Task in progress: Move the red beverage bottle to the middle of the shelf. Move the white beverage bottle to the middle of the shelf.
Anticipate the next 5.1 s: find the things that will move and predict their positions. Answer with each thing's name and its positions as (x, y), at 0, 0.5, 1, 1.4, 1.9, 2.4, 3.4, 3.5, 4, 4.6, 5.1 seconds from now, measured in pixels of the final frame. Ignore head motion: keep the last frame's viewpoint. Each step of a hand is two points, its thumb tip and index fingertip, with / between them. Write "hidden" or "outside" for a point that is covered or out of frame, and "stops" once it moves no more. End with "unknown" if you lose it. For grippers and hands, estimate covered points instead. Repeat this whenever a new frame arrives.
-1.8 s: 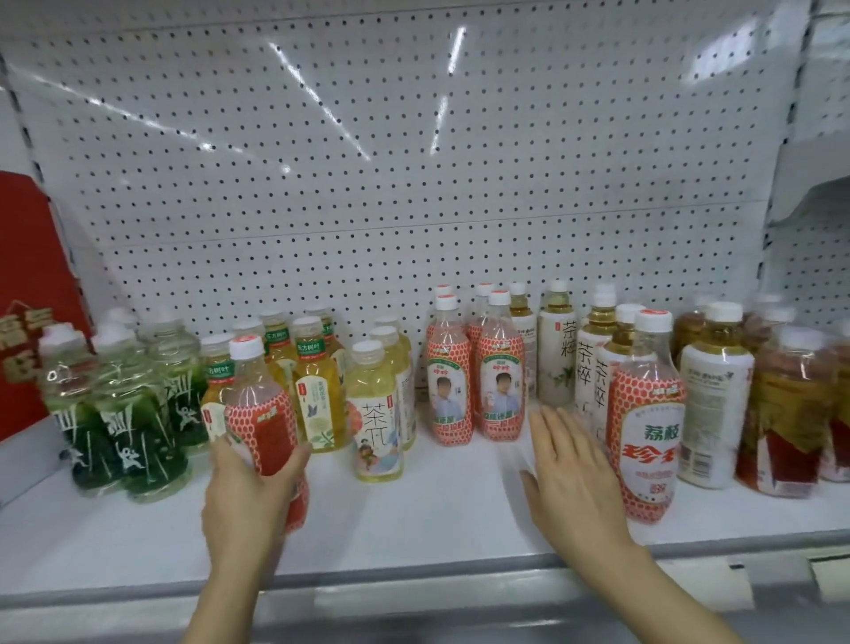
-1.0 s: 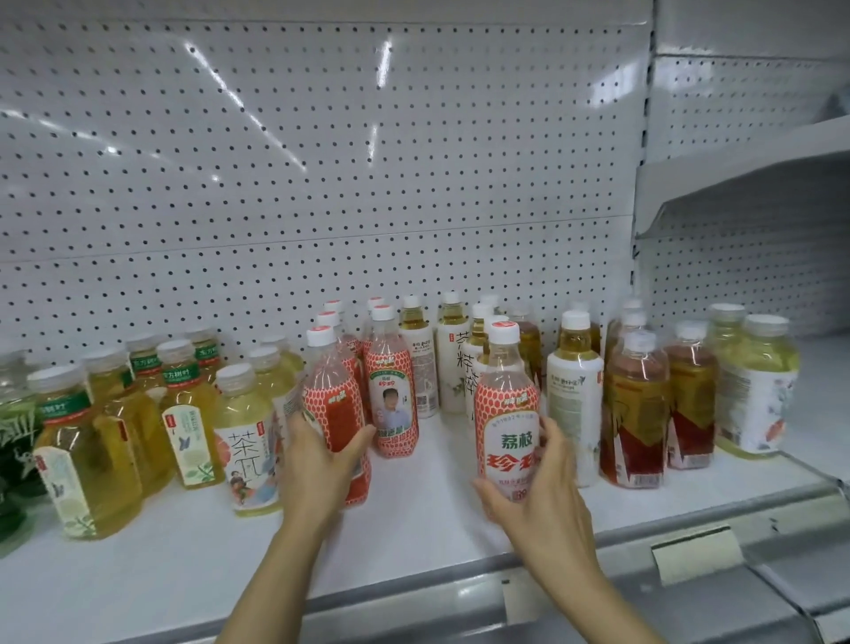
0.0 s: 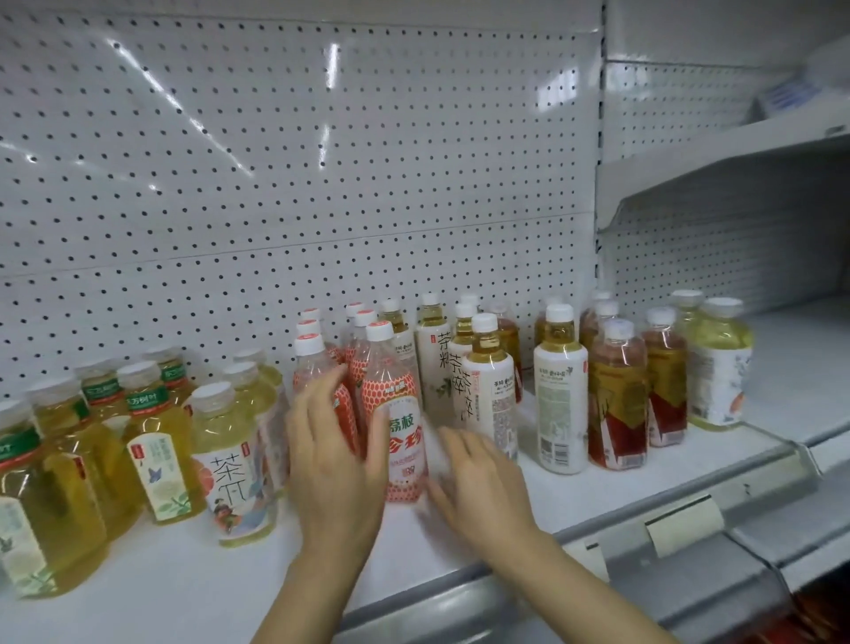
white-label tea bottle: (489, 392) (490, 398) (345, 466) (209, 515) stops
white-label tea bottle: (560, 390) (560, 390) (562, 395) (549, 395) (406, 452) (275, 483) (305, 457) stops
white-label tea bottle: (464, 365) (464, 365) (464, 365) (464, 365) (464, 365) (471, 368) (431, 413) (397, 432) (360, 485) (354, 461) (350, 479)
white-label tea bottle: (470, 303) (470, 303) (470, 303) (470, 303) (470, 303) (470, 303) (470, 303) (470, 303) (469, 362) (442, 447) (417, 462)
left hand: (376, 402)/(335, 368) (516, 388)/(464, 370) (374, 443)/(313, 439) (246, 480)/(164, 490) (351, 500)/(243, 463) (344, 490)/(246, 469) (496, 411)/(441, 378) (468, 414)/(400, 386) (430, 459)/(356, 419) (420, 435)/(324, 405) (442, 362)/(416, 335)
right hand: (420, 474)/(435, 427) (551, 473)/(546, 436) (541, 353)/(553, 298) (524, 367)/(532, 304) (369, 417)/(388, 309) (449, 383)/(486, 338) (465, 471)/(459, 409) (477, 449)/(467, 376) (449, 367)/(486, 347) (420, 463)/(451, 409) (465, 370)/(467, 348)

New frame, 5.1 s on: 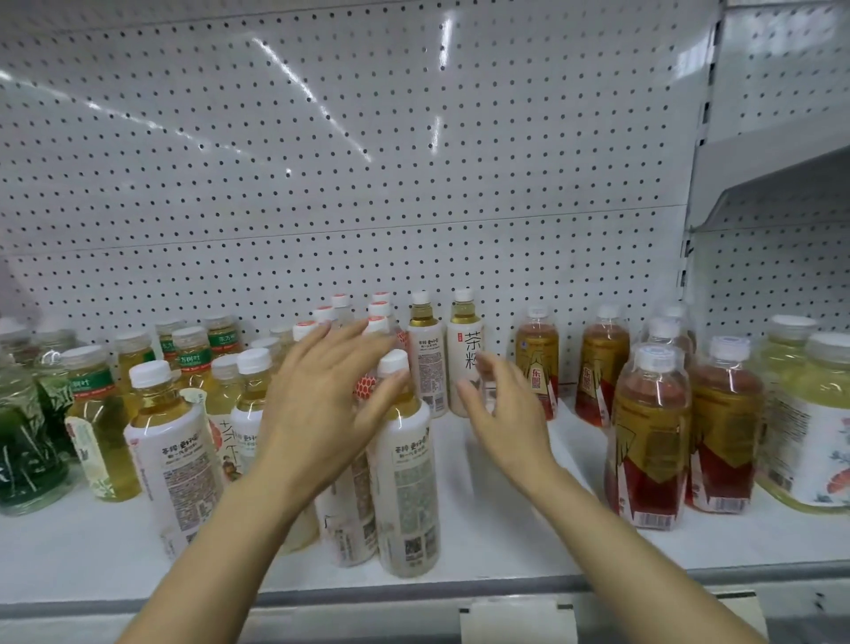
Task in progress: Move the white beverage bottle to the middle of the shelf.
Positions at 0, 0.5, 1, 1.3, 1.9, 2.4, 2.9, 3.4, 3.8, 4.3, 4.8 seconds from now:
white-label tea bottle: (348, 498) (348, 498) (348, 498) (348, 498) (348, 498) (348, 498) (348, 461) (351, 456) (349, 459) (354, 459) (505, 417)
white-label tea bottle: (404, 467) (404, 467) (404, 467) (404, 467) (404, 467) (404, 467) (417, 449) (447, 427) (445, 376) (435, 365) (435, 365)
white-label tea bottle: (465, 351) (466, 354) (477, 354) (479, 354) (480, 354) (476, 307) stops
white-label tea bottle: (426, 355) (426, 355) (425, 350) (431, 354) (433, 352) (427, 311) stops
left hand: (402, 369)/(393, 335) (392, 262)/(387, 250) (427, 296)/(434, 289) (446, 305)/(419, 301) (433, 301)/(444, 294) (354, 290)/(360, 282) (354, 374)/(346, 334) (350, 383)/(340, 335) (371, 402)/(328, 332) (381, 430)/(343, 339) (533, 400)/(495, 316)
right hand: (458, 377)/(472, 353) (450, 307)/(460, 283) (466, 308)/(472, 293) (470, 307)/(476, 297) (468, 308)/(480, 293) (449, 392)/(446, 364) (393, 509)/(427, 439) (418, 482)/(462, 425) (433, 421)/(450, 379) (447, 399)/(468, 375) (478, 445)/(511, 385)

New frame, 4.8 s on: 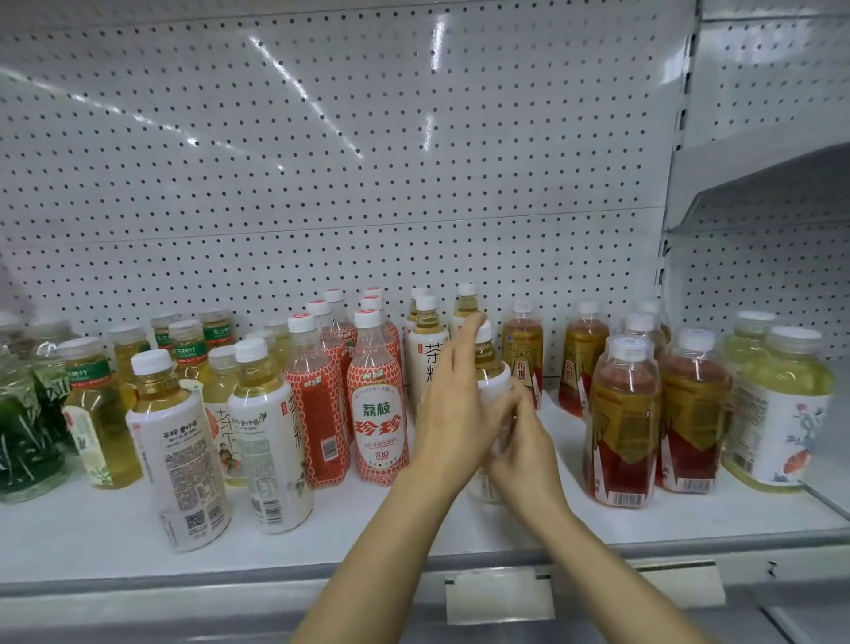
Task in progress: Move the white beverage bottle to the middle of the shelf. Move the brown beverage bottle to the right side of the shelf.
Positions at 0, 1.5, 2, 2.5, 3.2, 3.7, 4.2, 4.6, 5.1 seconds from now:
white-label tea bottle: (177, 451) (159, 453) (123, 490) (390, 432) (441, 404) (444, 383) (466, 360) stops
white-label tea bottle: (268, 436) (268, 436) (270, 436) (484, 406) (502, 389) (501, 374) (493, 361) stops
white-label tea bottle: (490, 405) (473, 334) stops
brown drink bottle with gold and red label: (624, 424) (624, 424) (624, 424) (624, 424) (624, 424) (624, 424) (624, 424) (573, 431) (431, 444)
brown drink bottle with gold and red label: (691, 413) (691, 413) (691, 413) (691, 413) (691, 413) (691, 413) (691, 413) (691, 413) (641, 428)
left hand: (515, 388)/(480, 309) (210, 461)/(168, 444) (179, 486)/(159, 458) (436, 435)/(384, 399) (482, 446)/(420, 419) (469, 427)/(418, 411) (602, 387)/(553, 347) (625, 431)/(555, 387) (477, 431)/(396, 400)
right hand: (464, 431)/(495, 374) (285, 477)/(319, 418) (243, 488)/(300, 432) (450, 443)/(502, 402) (476, 442)/(521, 392) (478, 425)/(522, 381) (578, 517)/(573, 468) (687, 445)/(740, 398) (599, 453)/(657, 392)

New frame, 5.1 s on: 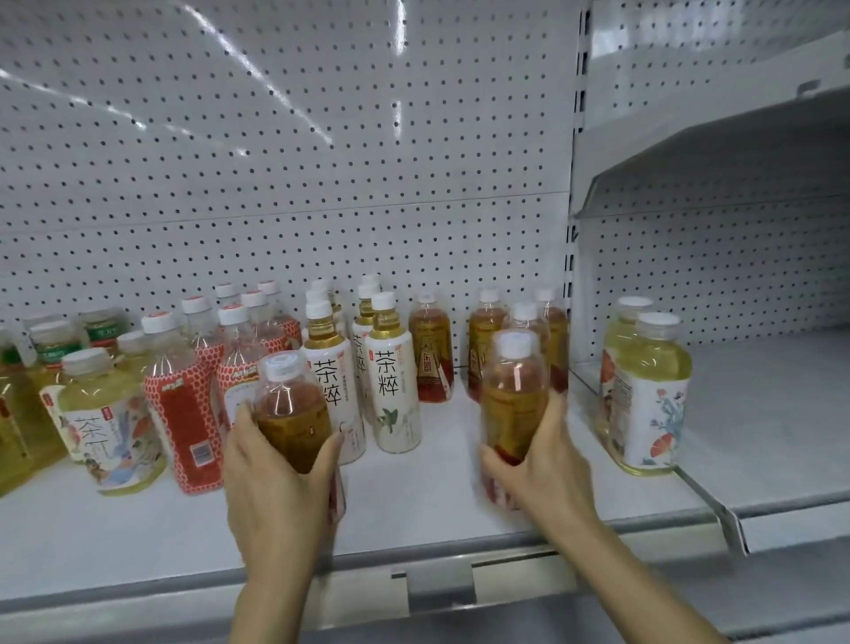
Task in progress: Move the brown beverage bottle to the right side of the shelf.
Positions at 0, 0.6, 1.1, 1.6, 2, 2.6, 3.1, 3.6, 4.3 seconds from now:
brown drink bottle with gold and red label: (514, 418) (398, 453) (366, 430) stops
brown drink bottle with gold and red label: (526, 321) (526, 321) (533, 380) (486, 416) (473, 382) (456, 331) (451, 281) (450, 277) (489, 333)
brown drink bottle with gold and red label: (486, 343) (486, 343) (486, 343) (486, 343) (491, 346) (481, 334) (481, 316) (479, 324) (488, 316)
brown drink bottle with gold and red label: (430, 348) (430, 348) (430, 348) (430, 348) (430, 348) (430, 348) (430, 321) (443, 303) (443, 303)
left hand: (341, 430)/(254, 401) (410, 395)/(384, 337) (426, 392)/(386, 344) (499, 391)/(466, 337) (471, 421)/(433, 349) (483, 424)/(455, 350) (485, 409)/(457, 346) stops
right hand: (471, 446)/(532, 381) (468, 432)/(510, 369) (486, 402)/(533, 350) (488, 433)/(482, 393) (473, 297)/(488, 261) (458, 318)/(464, 288) (433, 346)/(413, 288) (469, 313)/(482, 279) (512, 341)/(558, 294)

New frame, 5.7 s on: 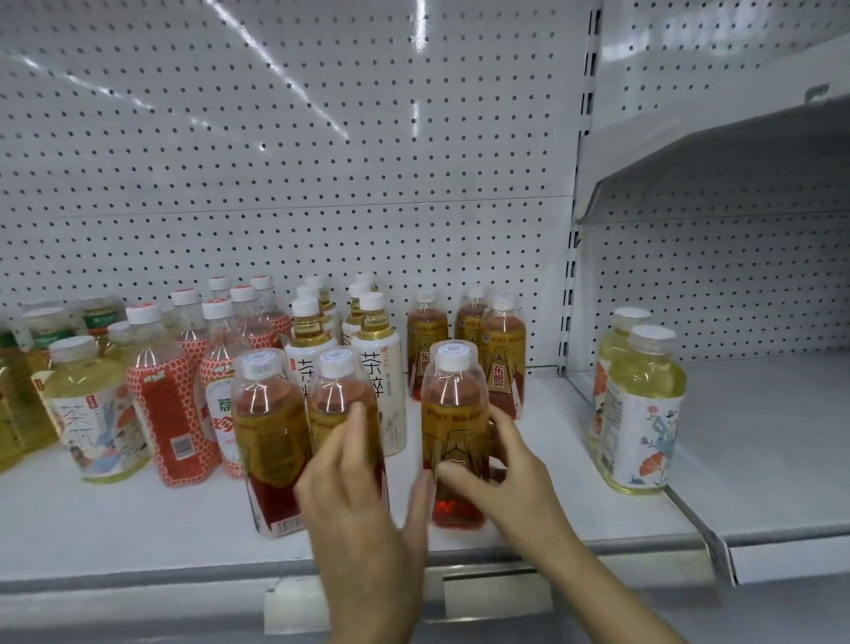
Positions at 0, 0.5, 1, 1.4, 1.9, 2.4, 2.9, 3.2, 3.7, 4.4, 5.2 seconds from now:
brown drink bottle with gold and red label: (272, 442) (272, 442) (272, 442) (282, 444) (447, 404) (452, 396) stops
brown drink bottle with gold and red label: (345, 425) (345, 425) (345, 425) (352, 444) (506, 402) (507, 389) stops
brown drink bottle with gold and red label: (456, 436) (433, 372) (396, 364) (396, 364) (396, 364) (396, 364) (421, 343) (427, 336) (447, 319) stops
brown drink bottle with gold and red label: (473, 323) (473, 323) (473, 323) (473, 323) (473, 323) (473, 323) (473, 323) (473, 323) (472, 303) (477, 312) (484, 319)
brown drink bottle with gold and red label: (502, 359) (502, 359) (502, 359) (502, 359) (502, 359) (502, 359) (498, 313) stops
left hand: (431, 484)/(347, 410) (376, 465)/(304, 413) (281, 446)/(221, 416) (320, 466)/(285, 438) (478, 422)/(433, 391) (456, 320)/(402, 289) (431, 318)/(417, 317) (457, 319)/(446, 307) (442, 298)/(426, 300) (470, 263)/(451, 271) (674, 452)/(616, 414)
right hand: (432, 466)/(462, 402) (415, 407)/(446, 372) (421, 392)/(450, 362) (325, 475)/(363, 413) (485, 426)/(504, 393) (511, 321)/(545, 301) (479, 321)/(494, 302) (473, 318)/(496, 302) (464, 296)/(471, 280) (476, 283)/(496, 278) (703, 334)/(698, 320)

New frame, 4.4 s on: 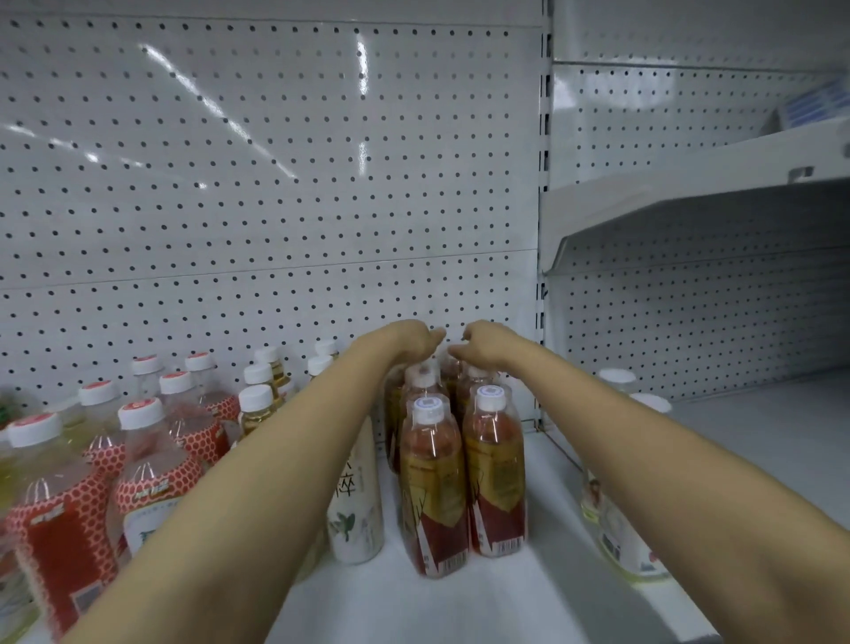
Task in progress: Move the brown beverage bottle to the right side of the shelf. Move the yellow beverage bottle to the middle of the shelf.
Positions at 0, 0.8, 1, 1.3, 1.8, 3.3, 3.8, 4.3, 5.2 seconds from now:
brown drink bottle with gold and red label: (453, 378) (467, 397) (467, 397) (467, 397) hidden hidden hidden hidden hidden
brown drink bottle with gold and red label: (397, 405) (402, 424) stops
yellow tea bottle with illustrated label: (637, 498) (637, 483) (596, 515) (479, 573) outside outside outside outside outside
yellow tea bottle with illustrated label: (614, 385) (614, 385) (614, 385) (605, 439) (577, 488) outside outside outside outside
left hand: (442, 326)/(420, 332) (685, 534)/(614, 488) (638, 563)/(580, 517) (528, 630)/(468, 554) outside outside outside outside outside
right hand: (448, 345)/(467, 336) (702, 406)/(691, 388) (630, 454)/(662, 414) (575, 478)/(605, 443) (517, 530)/(572, 484) outside outside outside outside

